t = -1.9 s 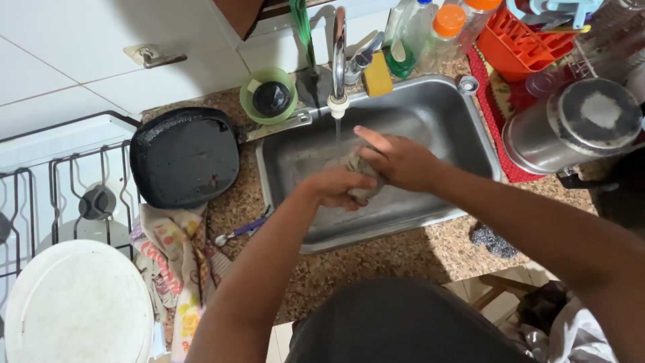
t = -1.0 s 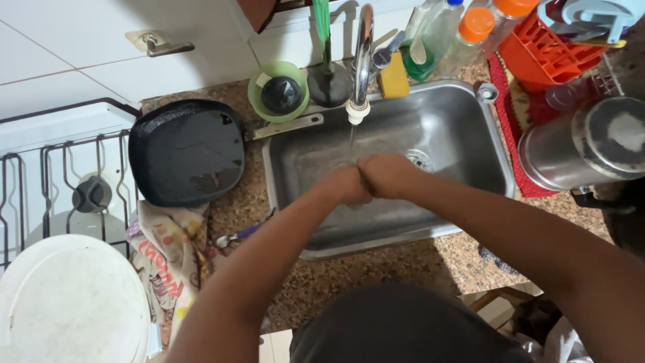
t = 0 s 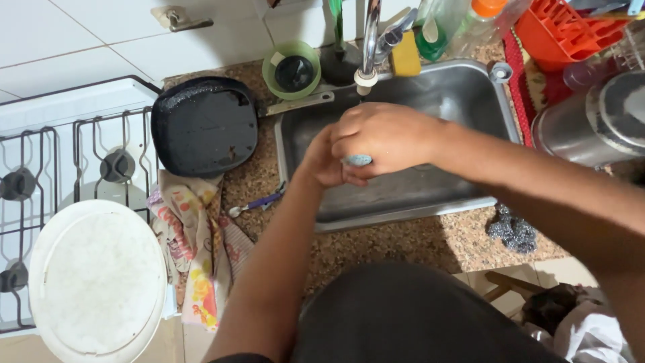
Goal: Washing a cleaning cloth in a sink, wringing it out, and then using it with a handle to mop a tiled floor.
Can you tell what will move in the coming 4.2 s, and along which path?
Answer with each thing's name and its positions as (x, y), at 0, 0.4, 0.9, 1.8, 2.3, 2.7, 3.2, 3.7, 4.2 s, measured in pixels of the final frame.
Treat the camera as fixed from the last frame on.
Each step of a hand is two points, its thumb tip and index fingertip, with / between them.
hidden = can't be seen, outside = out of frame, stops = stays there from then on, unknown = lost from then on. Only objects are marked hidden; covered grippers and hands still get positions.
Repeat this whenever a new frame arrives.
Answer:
grey cleaning cloth: (357, 159) (347, 140) (351, 164) (354, 186) (364, 155) (356, 127) (373, 119) (375, 131) (378, 126)
left hand: (344, 123)/(368, 143) (355, 128)/(370, 143) (351, 162)/(339, 167) (372, 186)/(367, 188) (372, 170)/(360, 165) (373, 142)/(361, 136) (363, 140)/(357, 108) (370, 109)/(353, 106) (378, 135)/(383, 112)
right hand: (343, 172)/(346, 156) (326, 148)/(338, 140) (338, 132)/(341, 136) (359, 160)/(352, 154) (369, 156)/(375, 153) (373, 133)/(363, 116) (365, 136)/(373, 112) (375, 150)/(383, 123) (404, 117)/(374, 136)

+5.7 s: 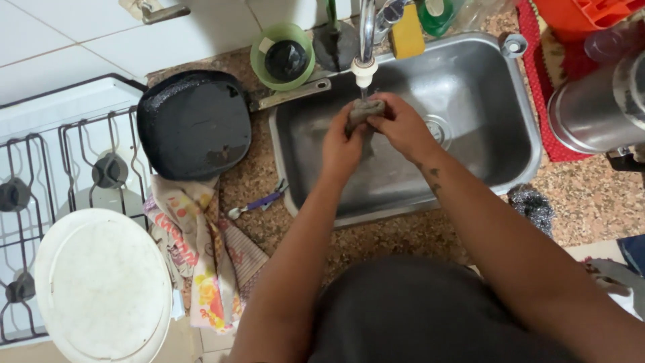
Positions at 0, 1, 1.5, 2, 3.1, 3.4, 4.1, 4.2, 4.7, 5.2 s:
grey cleaning cloth: (365, 113) (371, 114) (375, 114) (378, 121) (379, 175) (386, 157) (368, 166) (360, 166) (359, 137) (348, 145)
left hand: (362, 125)/(353, 104) (378, 141)/(362, 124) (365, 155)/(356, 140) (370, 157)/(363, 145) (392, 177)/(389, 175) (399, 171)/(390, 167) (363, 134)/(375, 156) (360, 135)/(367, 154) (358, 138)/(359, 145) (325, 130)/(328, 136)
right hand: (363, 116)/(368, 98) (404, 81)/(402, 84) (420, 73)/(421, 79) (401, 83)/(399, 77) (389, 154)/(385, 144) (388, 156)/(400, 148) (388, 150)/(385, 144) (377, 182)/(367, 151) (347, 151)/(374, 131) (347, 120)/(352, 119)

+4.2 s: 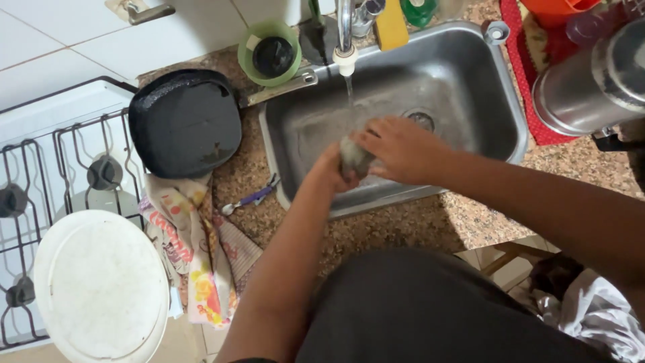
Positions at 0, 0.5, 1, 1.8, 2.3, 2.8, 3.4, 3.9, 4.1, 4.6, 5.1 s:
grey cleaning cloth: (354, 156) (351, 128) (341, 136) (329, 171) (335, 135) (334, 145) (348, 112) (347, 106) (347, 108) (349, 103) (377, 109)
left hand: (353, 127)/(361, 146) (352, 130)/(353, 137) (318, 122)/(321, 129) (327, 134)/(334, 140) (317, 119)/(319, 115) (311, 137)/(322, 142) (328, 100)/(330, 110) (356, 112)/(326, 88) (361, 121)/(327, 92) (358, 105)/(332, 88) (356, 83)/(355, 94)
right hand: (370, 170)/(359, 140) (339, 141)/(365, 119) (339, 111)/(344, 110) (323, 178)/(328, 161) (333, 123)/(336, 116) (330, 124)/(330, 124) (333, 88)/(354, 95) (343, 85)/(356, 97) (342, 82)/(365, 93) (345, 79)/(362, 86) (367, 99)/(383, 89)

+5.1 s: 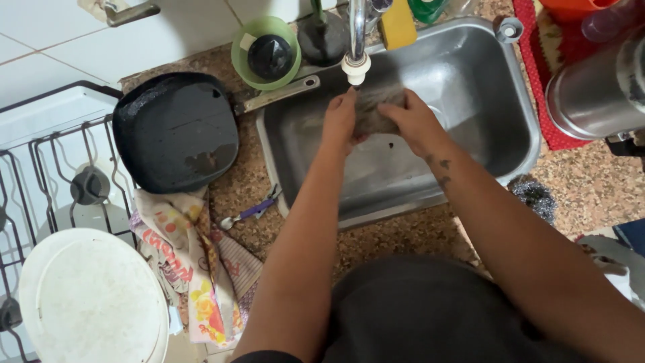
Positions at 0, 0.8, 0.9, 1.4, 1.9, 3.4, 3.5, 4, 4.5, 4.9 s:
grey cleaning cloth: (376, 113) (358, 117) (355, 115) (377, 106) (367, 133) (392, 84) (393, 83) (357, 122) (374, 150) (382, 164)
left hand: (354, 86)/(352, 95) (332, 95)/(334, 99) (339, 95)/(331, 102) (368, 110)/(352, 101) (363, 168)/(359, 150) (360, 122)/(357, 121) (362, 117)/(360, 117) (335, 106)/(371, 123) (370, 155)/(370, 154) (381, 189)/(380, 187)
right hand: (366, 104)/(382, 91) (365, 101)/(376, 97) (361, 104)/(376, 95) (377, 110)/(404, 92) (357, 91)/(356, 104) (428, 36)/(428, 27) (431, 36)/(430, 24) (363, 113)/(366, 95) (386, 173)/(373, 132) (394, 165)/(358, 146)

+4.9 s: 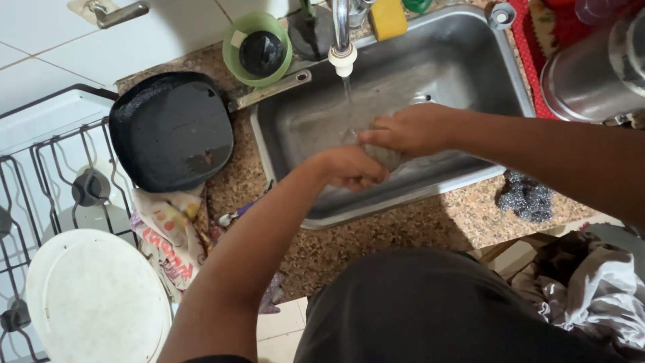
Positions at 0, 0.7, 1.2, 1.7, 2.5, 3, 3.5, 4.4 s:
grey cleaning cloth: (382, 154) (370, 143) (339, 161) (326, 172) (339, 139) (329, 144) (338, 151) (377, 143)
left hand: (382, 179)/(381, 177) (386, 156)/(375, 151) (331, 136)/(336, 151) (319, 138)/(322, 148) (315, 144)/(324, 148) (306, 150)/(319, 148) (331, 147)/(342, 153) (372, 153)/(363, 144)
right hand: (394, 154)/(357, 137) (381, 147)/(369, 134) (343, 178)/(335, 144) (332, 193)/(345, 184) (313, 104)/(316, 115) (303, 114)/(312, 116) (316, 127)/(321, 124) (363, 128)/(382, 110)

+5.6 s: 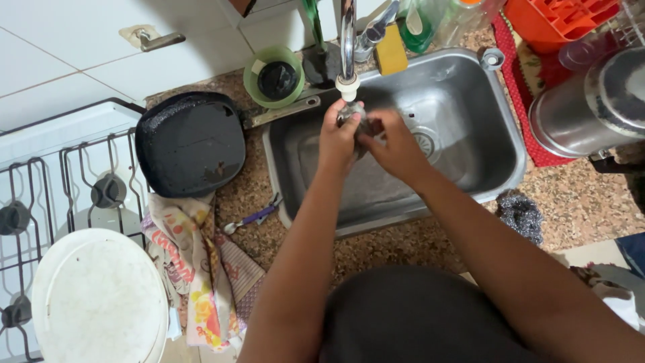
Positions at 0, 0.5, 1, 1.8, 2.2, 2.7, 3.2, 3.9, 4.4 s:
grey cleaning cloth: (357, 124) (350, 125) (343, 131) (361, 125) (371, 121) (355, 122) (348, 119) (372, 117) (371, 130)
left hand: (366, 109)/(352, 97) (342, 116)/(335, 93) (316, 121)/(317, 98) (342, 119)/(335, 111) (348, 115)/(346, 105) (338, 99)/(336, 86) (327, 105)/(324, 90) (351, 104)/(346, 90) (348, 116)/(346, 107)
right hand: (354, 138)/(366, 116) (344, 125)/(352, 107) (364, 110)/(361, 108) (387, 99)/(380, 98) (398, 94)/(395, 97) (389, 106)/(383, 107) (378, 89)/(373, 92) (399, 92)/(395, 97) (395, 107)/(394, 104)

